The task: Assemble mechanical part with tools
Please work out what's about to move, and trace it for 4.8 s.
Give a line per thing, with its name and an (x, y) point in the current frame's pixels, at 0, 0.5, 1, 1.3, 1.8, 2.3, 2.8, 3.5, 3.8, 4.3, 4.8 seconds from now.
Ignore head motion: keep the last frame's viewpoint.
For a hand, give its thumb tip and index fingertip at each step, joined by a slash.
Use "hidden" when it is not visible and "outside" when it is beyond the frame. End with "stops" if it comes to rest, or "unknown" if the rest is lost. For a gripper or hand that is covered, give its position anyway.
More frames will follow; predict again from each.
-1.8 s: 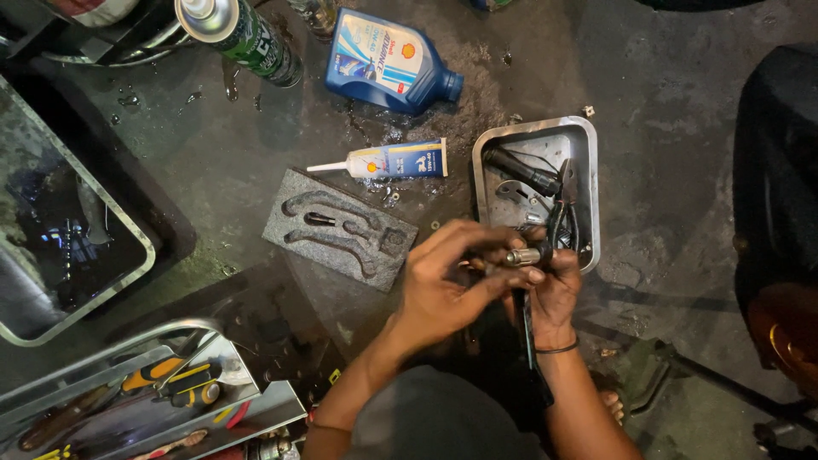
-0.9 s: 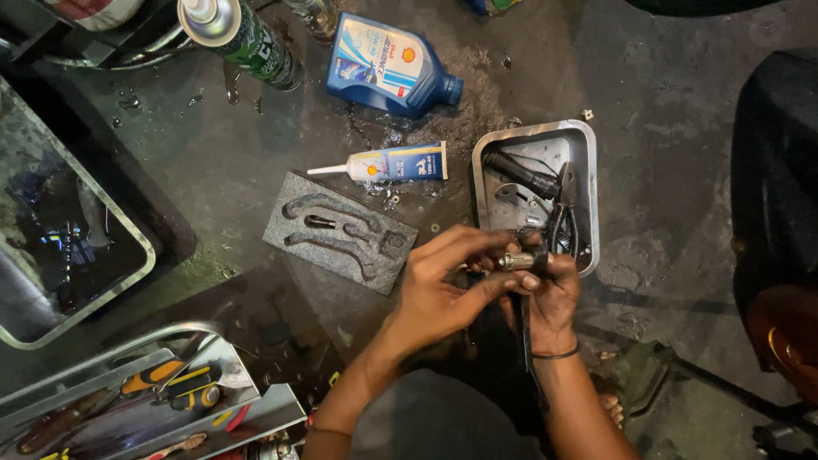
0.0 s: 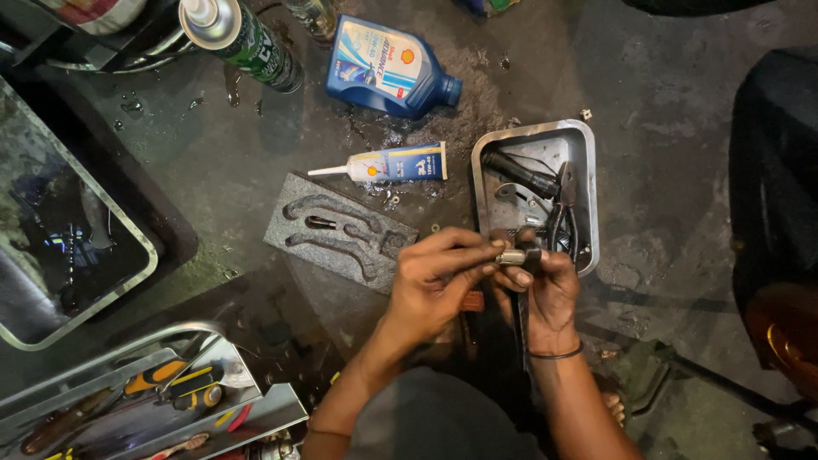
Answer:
black brake lever with silver cylinder: (521, 304) (517, 306) (515, 307) (510, 298) (510, 294) (508, 295) (511, 297) (514, 301) (515, 303) (507, 298) (507, 294)
left hand: (496, 262)/(500, 252) (486, 260)/(487, 252) (479, 256)/(483, 250) (493, 257)/(493, 236) (502, 258)/(490, 231) (488, 251)/(486, 234) (494, 259)/(489, 219) (503, 256)/(492, 237) (501, 256)/(493, 238) (489, 252)/(489, 229) (502, 256)/(494, 224)
right hand: (545, 258)/(528, 238) (539, 261)/(517, 235) (531, 259)/(508, 234) (525, 249)/(507, 227) (526, 247)/(503, 220) (524, 247)/(502, 224) (525, 244)/(505, 222) (521, 243)/(497, 226) (521, 245)/(495, 226) (526, 251)/(502, 223) (529, 247)/(512, 221)

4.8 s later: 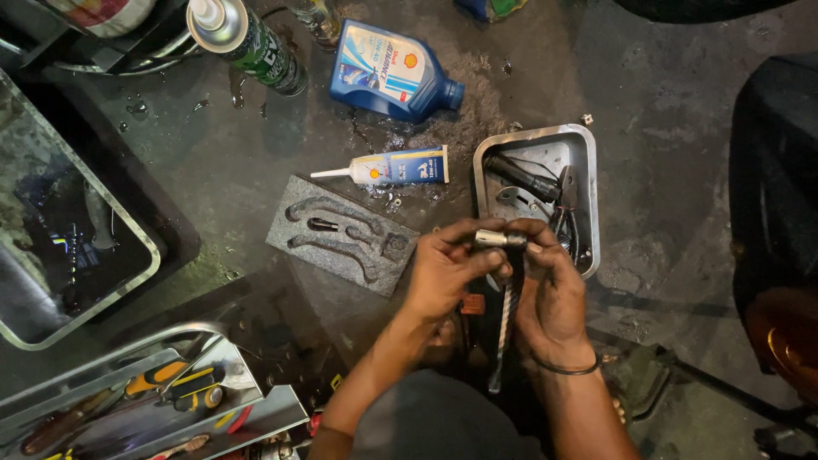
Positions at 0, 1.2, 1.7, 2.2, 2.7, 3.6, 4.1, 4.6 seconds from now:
black brake lever with silver cylinder: (510, 296) (417, 253) (435, 261) (440, 265) (430, 267) (419, 261) (412, 276) (409, 277)
left hand: (505, 259)/(498, 227) (395, 205)/(405, 189) (429, 213)/(437, 199) (439, 220)/(446, 203) (443, 218)/(462, 200) (428, 235)/(421, 211) (428, 243)/(428, 219) (421, 246)/(423, 221)
right hand: (533, 251)/(515, 225) (578, 241)/(582, 237) (551, 219)/(555, 217) (536, 222)/(548, 217) (526, 205)/(526, 192) (488, 243)/(475, 239) (493, 249)/(491, 233) (485, 274)/(489, 252)

